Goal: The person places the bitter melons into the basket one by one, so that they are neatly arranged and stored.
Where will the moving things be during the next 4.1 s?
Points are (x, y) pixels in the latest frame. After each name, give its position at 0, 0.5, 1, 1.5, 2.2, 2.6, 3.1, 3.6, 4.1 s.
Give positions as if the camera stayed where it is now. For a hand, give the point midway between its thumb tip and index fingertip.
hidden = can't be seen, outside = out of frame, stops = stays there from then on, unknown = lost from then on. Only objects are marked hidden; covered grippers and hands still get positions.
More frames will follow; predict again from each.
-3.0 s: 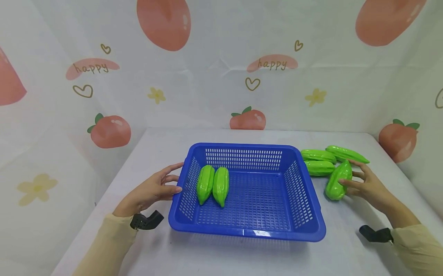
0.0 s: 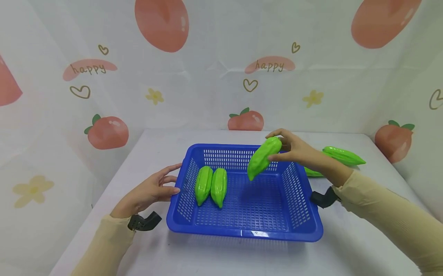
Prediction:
green bitter melon: (264, 157) (247, 164) (239, 174) (236, 181) stops
right hand: (266, 150) (249, 154) (233, 161) (232, 168) (231, 173) stops

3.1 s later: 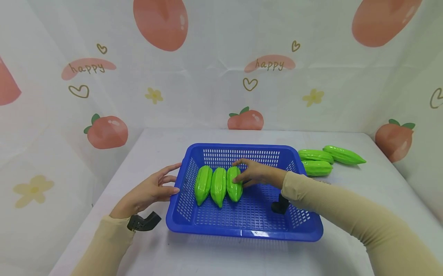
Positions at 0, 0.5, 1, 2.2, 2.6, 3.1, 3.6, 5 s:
right hand: (231, 174) (231, 174) (230, 175) (230, 174) (230, 174) (230, 174) (231, 172) (272, 129)

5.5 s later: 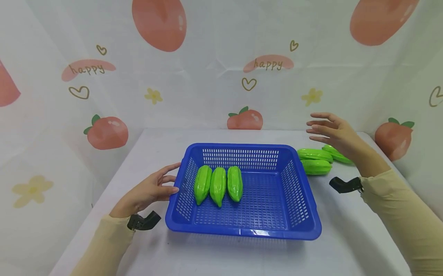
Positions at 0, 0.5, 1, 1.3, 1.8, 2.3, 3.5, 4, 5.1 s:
green bitter melon: (315, 167) (315, 167) (315, 167) (315, 167) (314, 167) (313, 167) (321, 157) (328, 140) (267, 144)
right hand: (312, 121) (333, 140) (328, 161) (327, 164) (321, 167) (320, 168) (334, 149) (343, 130) (269, 128)

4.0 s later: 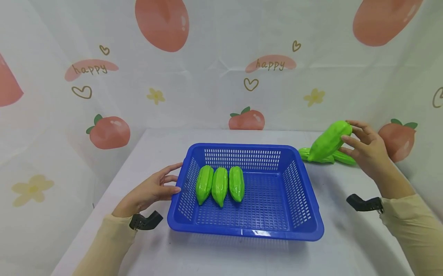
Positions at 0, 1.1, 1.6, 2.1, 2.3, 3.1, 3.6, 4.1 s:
green bitter melon: (330, 140) (269, 145) (259, 161) (254, 176) (254, 180) (251, 184) stops
right hand: (346, 131) (271, 129) (256, 145) (249, 160) (248, 165) (247, 170) (247, 176) (246, 176)

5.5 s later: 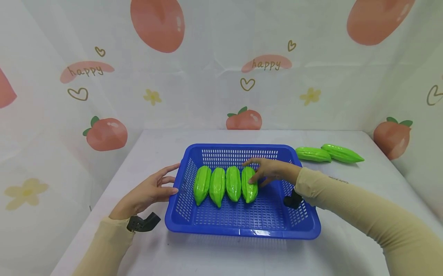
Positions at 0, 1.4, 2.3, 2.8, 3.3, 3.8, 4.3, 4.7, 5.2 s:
right hand: (244, 175) (255, 152) (320, 109) (346, 124) (353, 141) (350, 150) (345, 153) (342, 153) (347, 148)

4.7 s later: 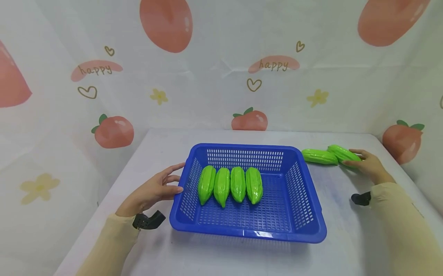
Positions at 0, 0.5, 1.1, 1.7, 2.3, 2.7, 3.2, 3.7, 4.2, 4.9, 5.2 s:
green bitter melon: (345, 156) (351, 152) (347, 138) (328, 141) (313, 145) (293, 157) (281, 161) (273, 166) (269, 170) (270, 176) (270, 180)
right hand: (349, 156) (355, 151) (345, 136) (330, 140) (321, 137) (301, 146) (283, 156) (272, 164) (266, 167) (265, 172) (265, 176)

